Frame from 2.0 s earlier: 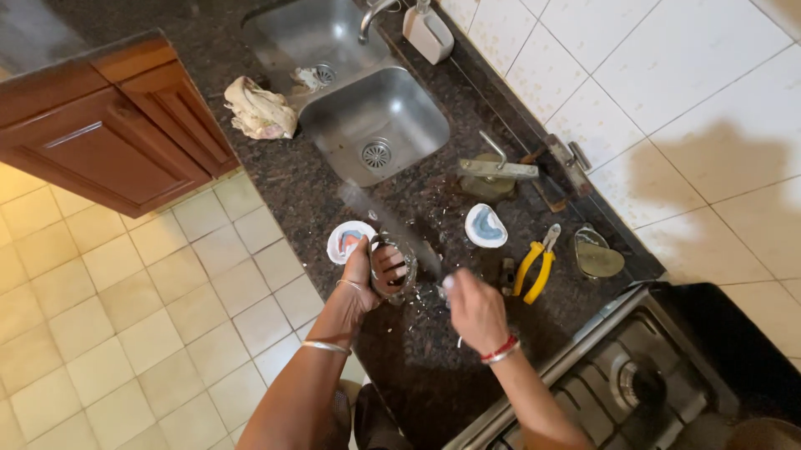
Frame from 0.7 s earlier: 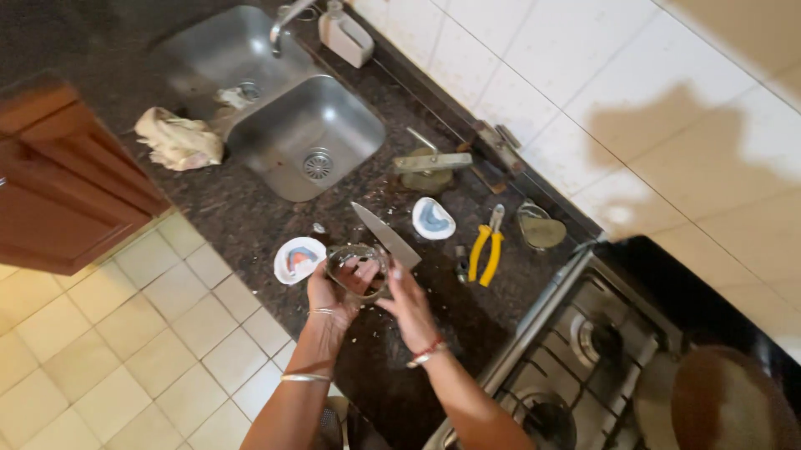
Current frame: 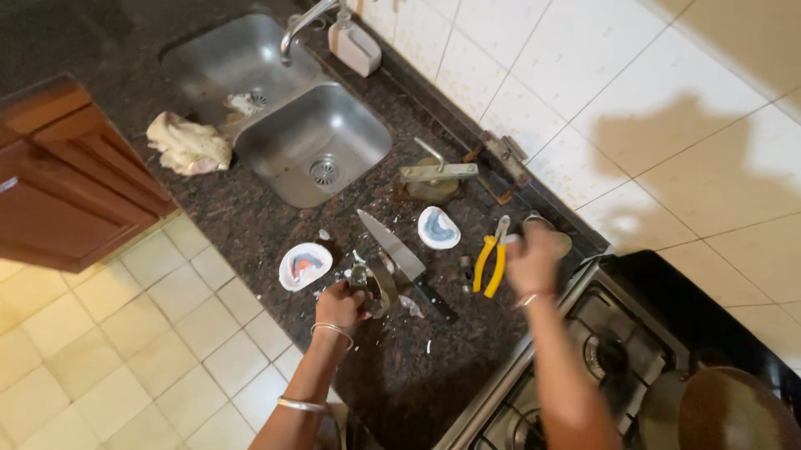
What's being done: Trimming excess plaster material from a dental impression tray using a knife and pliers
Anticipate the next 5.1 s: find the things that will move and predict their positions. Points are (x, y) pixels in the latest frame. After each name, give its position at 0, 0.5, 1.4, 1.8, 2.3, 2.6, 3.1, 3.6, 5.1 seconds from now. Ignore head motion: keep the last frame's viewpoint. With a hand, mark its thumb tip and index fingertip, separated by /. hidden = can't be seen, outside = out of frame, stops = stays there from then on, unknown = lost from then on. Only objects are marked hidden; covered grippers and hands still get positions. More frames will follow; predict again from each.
brass dental flask ring: (373, 288) (372, 273) (443, 238) (548, 224) (546, 224) (542, 228) (538, 241) stops
flat brass dental flask lid: (554, 244) (552, 242) (424, 295) (424, 295) (424, 295) (424, 295) (418, 294) (396, 299) (545, 228)
left hand: (363, 292)/(357, 282) (373, 286)/(368, 276) (388, 286)/(394, 296) (348, 284)/(350, 286) (340, 290)/(345, 289) (338, 287)/(345, 286) (369, 286)/(374, 307) (393, 301)/(389, 291) (378, 296)/(378, 283)
right hand: (514, 242)/(523, 229) (570, 233)/(575, 223) (429, 267)/(444, 232) (522, 235)/(560, 222) (525, 237)/(561, 220) (526, 247)/(559, 219) (421, 324)/(417, 278) (418, 306)/(388, 268) (535, 244)/(553, 214)

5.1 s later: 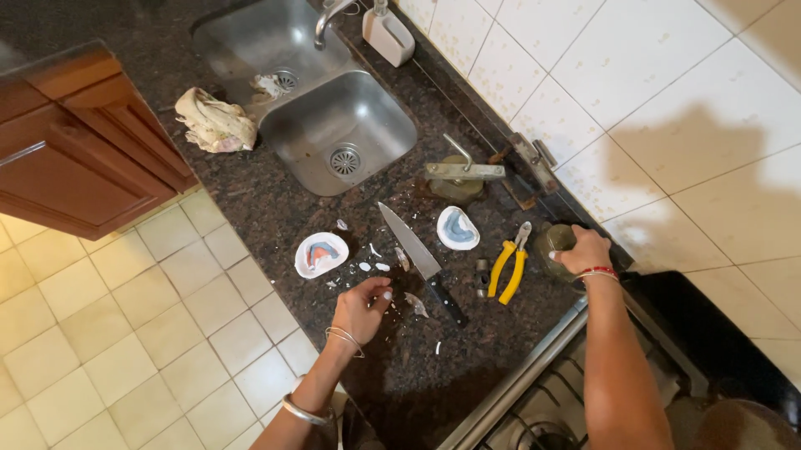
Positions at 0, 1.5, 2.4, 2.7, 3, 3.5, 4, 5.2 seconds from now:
large kitchen knife with black handle: (423, 261) (423, 261) (423, 261) (423, 261) (423, 261) (423, 261) (408, 259) (319, 319)
white plaster dental mold with pink and blue center: (320, 254) (320, 254) (320, 254) (321, 253) (331, 257) (348, 273) (345, 282) (364, 293)
left hand: (388, 296)/(389, 283) (371, 251)/(403, 252) (392, 238)/(438, 236) (336, 264)/(296, 237) (336, 276)/(309, 252) (352, 272)/(343, 262) (357, 305)/(321, 274) (364, 312)/(350, 269)
right hand: (551, 255)/(572, 227) (528, 238)/(540, 218) (430, 251)/(427, 241) (445, 283)/(442, 263) (479, 278)/(514, 280) (506, 246)/(528, 251) (438, 295)/(448, 288) (455, 353)/(437, 330)

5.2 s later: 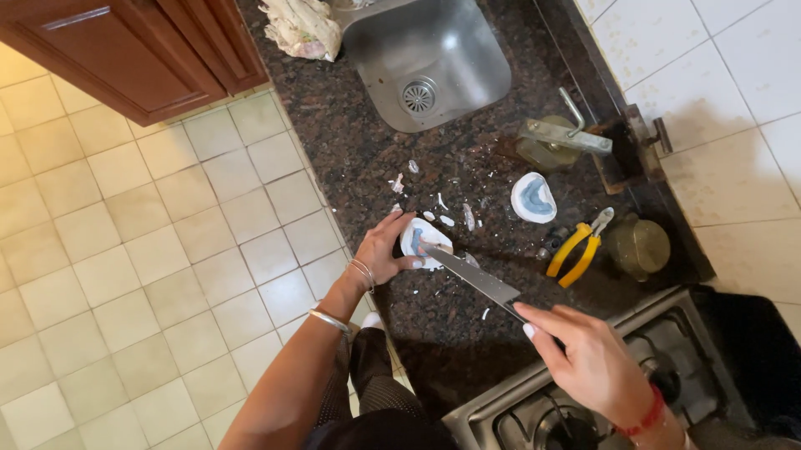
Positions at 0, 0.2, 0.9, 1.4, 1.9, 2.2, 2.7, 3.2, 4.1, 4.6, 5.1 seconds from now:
large kitchen knife with black handle: (486, 284) (475, 278) (486, 284) (488, 288) (472, 298) (459, 310) (442, 336) (333, 325) (228, 205) (190, 176) (70, 173)
left hand: (419, 262)/(413, 216) (419, 261)/(412, 215) (394, 258)/(402, 231) (403, 246)/(406, 229) (395, 256)/(405, 225) (398, 258)/(402, 229) (403, 253)/(396, 223) (419, 266)/(401, 232) stops
right hand: (533, 332)/(516, 304) (531, 338)/(517, 309) (547, 341)/(540, 319) (545, 341)/(539, 320) (543, 346)/(537, 324) (540, 352)/(533, 331) (536, 361)/(522, 334) (522, 323)/(503, 303) (508, 283)/(501, 282) (489, 269)/(489, 273) (470, 283)/(471, 286)

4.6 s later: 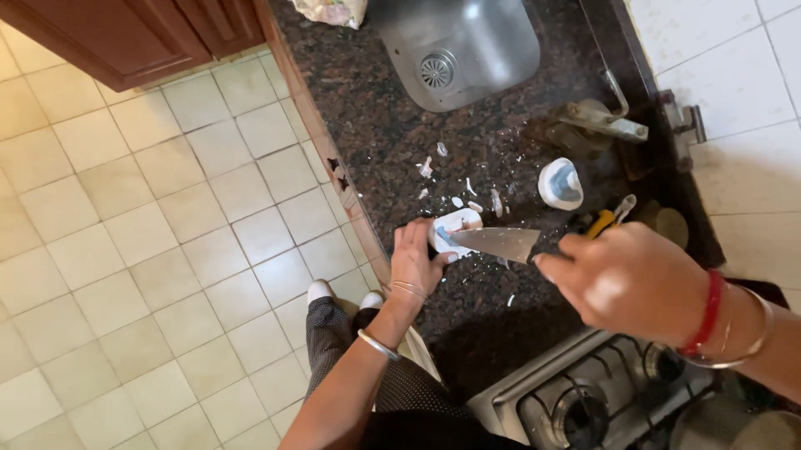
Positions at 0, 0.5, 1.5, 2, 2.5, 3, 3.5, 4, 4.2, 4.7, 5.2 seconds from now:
large kitchen knife with black handle: (514, 244) (510, 257) (526, 265) (528, 259) (524, 255) (528, 286) (544, 274) (545, 265) (542, 275) (543, 280) (545, 250)
left hand: (455, 254)/(434, 222) (453, 256)/(435, 224) (450, 255)/(434, 223) (452, 255)/(438, 222) (452, 254)/(436, 223) (452, 254)/(435, 225) (461, 255)/(431, 241) (463, 273)/(441, 206) (455, 270)/(457, 207) (465, 264)/(444, 217) (466, 267)/(444, 216)
right hand: (559, 269)/(557, 273) (545, 285)/(544, 287) (570, 299)/(559, 282) (574, 287)/(562, 272) (576, 271)/(565, 272) (582, 329)/(569, 310) (589, 310)/(575, 292) (585, 300)/(575, 289) (584, 307)/(575, 296) (591, 309)/(572, 288) (600, 260)/(578, 265)

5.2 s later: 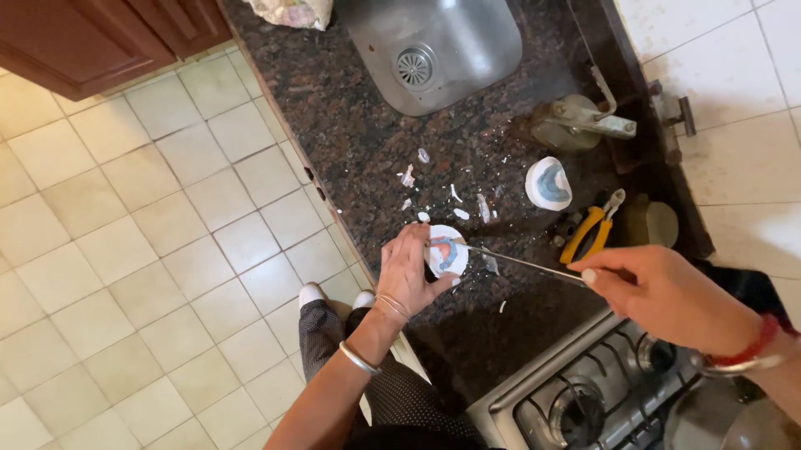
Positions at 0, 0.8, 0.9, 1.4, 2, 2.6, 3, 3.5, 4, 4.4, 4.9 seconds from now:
large kitchen knife with black handle: (534, 266) (527, 283) (524, 275) (528, 276) (504, 259) (523, 283) (515, 264) (511, 255) (507, 250) (498, 282) (542, 281)
right hand: (591, 277)/(569, 280) (584, 329)/(559, 292) (577, 316)/(555, 286) (584, 318)/(557, 286) (553, 280)/(552, 288) (579, 325)/(558, 294) (578, 285)/(554, 268) (573, 280)/(549, 260) (550, 253)/(539, 265) (550, 329)/(530, 304) (596, 327)/(574, 292)

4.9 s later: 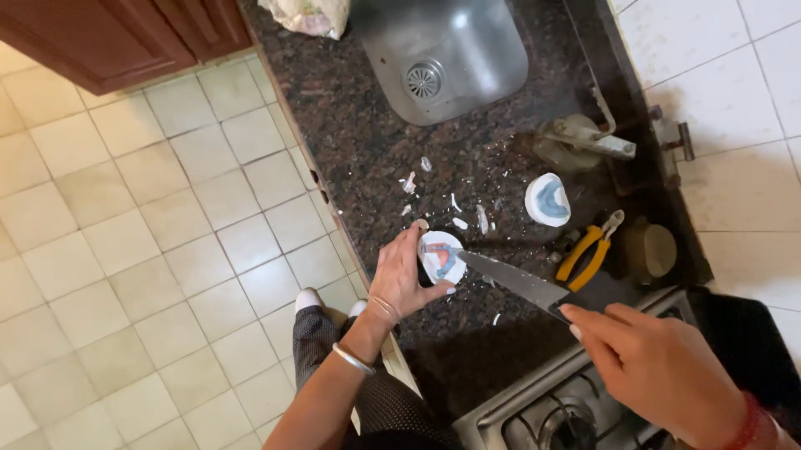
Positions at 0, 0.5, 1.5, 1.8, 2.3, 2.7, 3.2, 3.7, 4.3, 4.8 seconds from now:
large kitchen knife with black handle: (532, 289) (524, 284) (510, 268) (525, 282) (543, 281) (530, 286) (525, 287) (530, 305) (529, 303) (531, 292)
left hand: (449, 288)/(416, 223) (450, 286)/(425, 233) (447, 287)/(424, 233) (448, 286)/(429, 235) (441, 284)/(434, 221) (433, 275)/(426, 228) (437, 277)/(432, 234) (420, 294)/(457, 232) (427, 285)/(439, 223) (436, 295)/(417, 235)
right hand: (584, 336)/(564, 302) (583, 329)/(553, 304) (565, 302)/(540, 287) (582, 324)/(556, 302) (604, 328)/(585, 302) (597, 330)/(569, 306) (586, 326)/(564, 303) (584, 344)/(566, 321) (577, 350)/(563, 321) (576, 331)/(558, 307)

